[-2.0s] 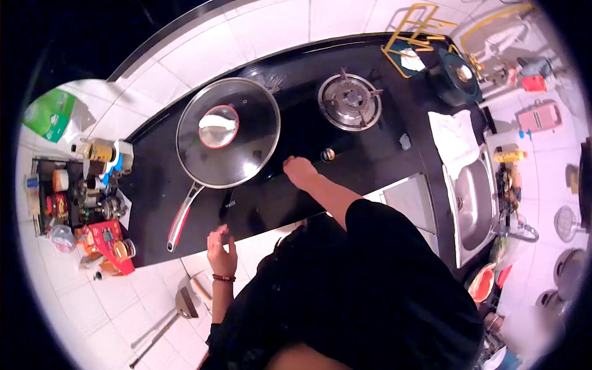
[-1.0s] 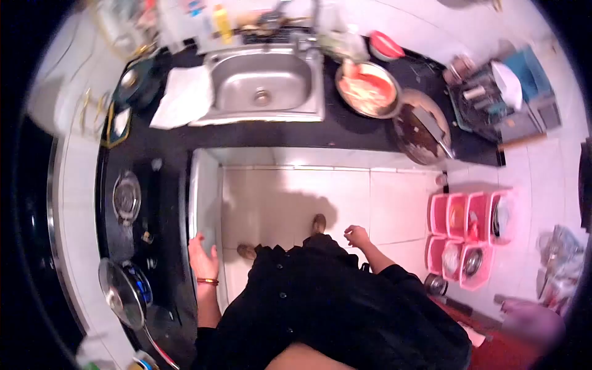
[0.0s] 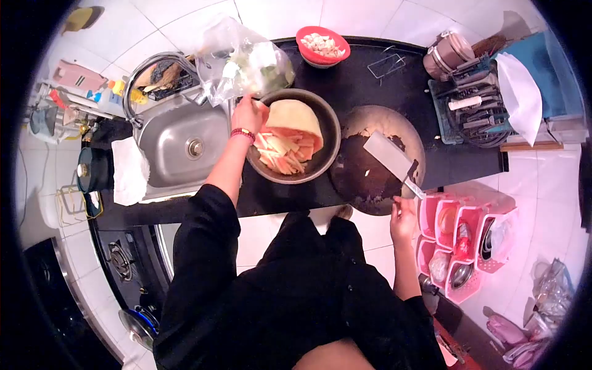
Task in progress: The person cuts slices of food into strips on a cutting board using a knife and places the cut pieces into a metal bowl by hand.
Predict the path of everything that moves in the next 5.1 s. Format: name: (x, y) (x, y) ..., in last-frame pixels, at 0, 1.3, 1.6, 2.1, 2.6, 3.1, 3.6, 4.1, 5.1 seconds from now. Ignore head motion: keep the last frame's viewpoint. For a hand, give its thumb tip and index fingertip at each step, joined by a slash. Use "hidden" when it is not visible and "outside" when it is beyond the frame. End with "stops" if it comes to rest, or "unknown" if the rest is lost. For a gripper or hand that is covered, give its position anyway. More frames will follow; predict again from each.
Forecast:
steel cleaver: (390, 157) (390, 157) (393, 157) (391, 170) (388, 167) (422, 160) (421, 158) (407, 153) (404, 157)
large watermelon rind slice: (276, 125) (295, 126) (270, 141) (295, 125) (343, 127) (393, 152) (374, 158) stops
left hand: (260, 111)/(255, 98) (276, 129)/(258, 114) (267, 145)/(246, 138) (275, 126)/(267, 109) (307, 126)/(300, 94) (381, 144)/(373, 133) (359, 153)/(346, 139) (358, 181)/(351, 163) (377, 168)/(381, 157)
right hand: (394, 206)/(395, 199) (406, 185)/(406, 167) (409, 186)/(410, 167) (409, 194)/(410, 179) (406, 192)/(406, 182) (430, 186)/(429, 179) (437, 183)/(436, 176) (427, 176)/(426, 170) (429, 179)/(428, 173)

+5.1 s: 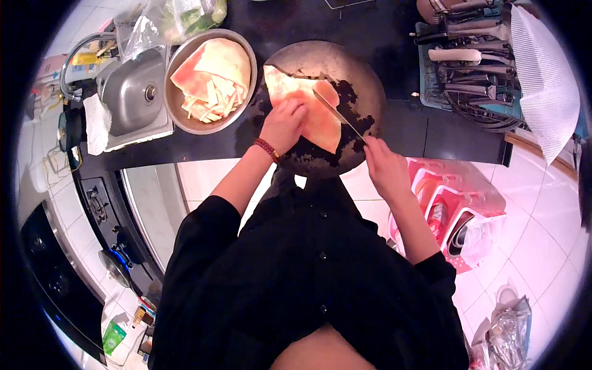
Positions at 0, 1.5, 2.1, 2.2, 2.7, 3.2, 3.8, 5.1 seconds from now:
steel cleaver: (337, 113) (318, 85) (317, 87) (317, 87) (317, 87) (312, 84) (312, 88) (338, 119)
left hand: (301, 121)/(307, 108) (295, 113)/(298, 105) (295, 115)/(298, 106) (295, 116)/(299, 107) (285, 107)/(291, 100) (287, 111)/(290, 106) (287, 112)/(291, 107) (298, 121)/(293, 104)
right hand: (368, 149)/(369, 141) (342, 107)/(348, 105) (340, 106)/(347, 105) (339, 107)/(347, 106) (337, 101)/(346, 104) (334, 100)/(345, 107) (333, 102)/(343, 107) (367, 143)/(373, 139)

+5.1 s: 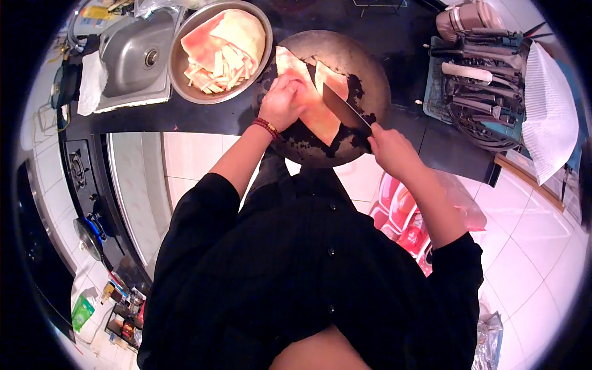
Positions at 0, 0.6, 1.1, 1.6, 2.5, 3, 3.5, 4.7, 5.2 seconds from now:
steel cleaver: (346, 110) (357, 126) (369, 118) (370, 104) (366, 132) (368, 123) (357, 117) (346, 113) (339, 111)
large watermelon rind slice: (310, 102) (313, 102) (317, 103) (313, 112) (310, 113) (318, 113) (313, 111) (301, 109) (297, 108)
triangular watermelon rind piece: (333, 80) (333, 80) (333, 80) (336, 86) (340, 64) stops
left hand: (303, 106)/(301, 88) (304, 104)/(306, 86) (312, 100)/(320, 80) (312, 106)/(314, 91) (305, 136)/(334, 114) (331, 136)/(346, 112) (339, 134)/(356, 132) (326, 134)/(341, 130) (318, 134)/(334, 129)
right hand: (370, 138)/(377, 136) (388, 151)/(393, 150) (401, 155)/(401, 149) (388, 141)/(393, 140) (370, 172)/(374, 173) (373, 162)/(378, 161) (369, 159)/(371, 157) (353, 151)/(357, 152) (343, 148)/(349, 148)

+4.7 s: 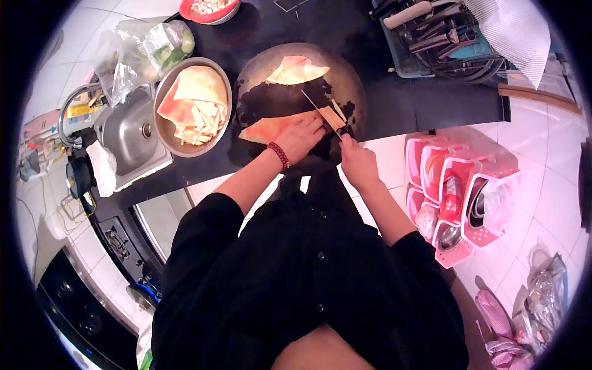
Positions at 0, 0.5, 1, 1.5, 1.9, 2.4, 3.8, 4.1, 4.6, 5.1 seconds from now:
steel cleaver: (320, 113) (312, 113) (305, 114) (297, 116) (293, 117) (287, 120) (296, 119) (292, 119) (287, 119) (279, 127)
large watermelon rind slice: (279, 127) (275, 128) (271, 128) (265, 128) (264, 129) (260, 130) (289, 130) (286, 133) (278, 138) (274, 141)
left hand: (311, 139)/(324, 130) (303, 143)/(316, 132) (297, 146)/(310, 134) (288, 146)/(299, 135) (283, 148)/(293, 139) (276, 149)/(284, 142) (285, 147)/(293, 139) (282, 147)/(288, 140) (269, 149)/(273, 142) (268, 151)/(265, 144)
right hand: (342, 145)/(346, 144) (331, 146)/(336, 144) (320, 150)/(326, 146) (310, 152)/(316, 150) (303, 153)/(309, 152) (295, 157)/(301, 157) (309, 161)/(313, 157) (301, 158)/(308, 155) (294, 156)/(300, 149) (290, 165)/(296, 162)

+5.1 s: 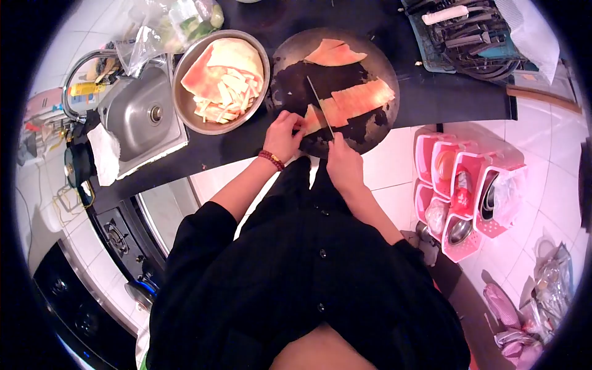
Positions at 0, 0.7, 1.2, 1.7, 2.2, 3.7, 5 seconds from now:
steel cleaver: (320, 105) (316, 107) (319, 117) (328, 97) (349, 82) (390, 94) (345, 101)
bunch of watermelon rind strips: (359, 100) (359, 100) (359, 100) (359, 100) (359, 100) (355, 101) (340, 99)
left hand: (304, 130)/(302, 123) (300, 130)/(301, 125) (301, 136)/(299, 128) (310, 139)/(302, 119) (315, 116)/(307, 110) (315, 118)/(303, 110) (332, 130)/(315, 100)
right hand: (331, 144)/(336, 142) (319, 145)/(325, 143) (322, 149)/(328, 146) (335, 133)/(340, 128) (355, 116)/(353, 113) (403, 112)/(401, 115) (363, 120)/(361, 121)

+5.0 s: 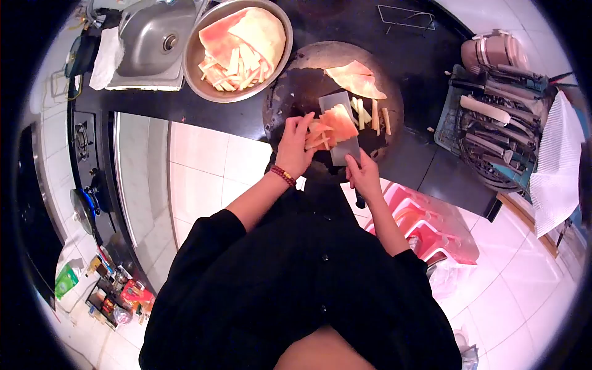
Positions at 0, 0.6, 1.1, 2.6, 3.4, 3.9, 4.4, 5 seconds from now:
steel cleaver: (340, 129) (345, 127) (334, 135) (308, 127) (299, 131) (316, 131) (403, 136) (360, 127)
bunch of watermelon rind strips: (337, 126) (335, 122) (337, 128) (348, 113) (348, 113) (348, 113) (348, 113) (326, 114)
left hand: (313, 150)/(312, 115) (315, 141)/(312, 111) (313, 142)/(313, 108) (277, 122)/(282, 121) (281, 130)/(283, 124) (288, 113)/(294, 108) (302, 118)/(295, 91) (300, 144)/(290, 99)
right hand: (346, 157)/(345, 155) (347, 152)/(344, 151) (337, 160)/(337, 161) (323, 161)/(326, 155) (312, 165)/(315, 160) (348, 172)/(345, 147) (399, 168)/(403, 160) (363, 161)/(364, 161)

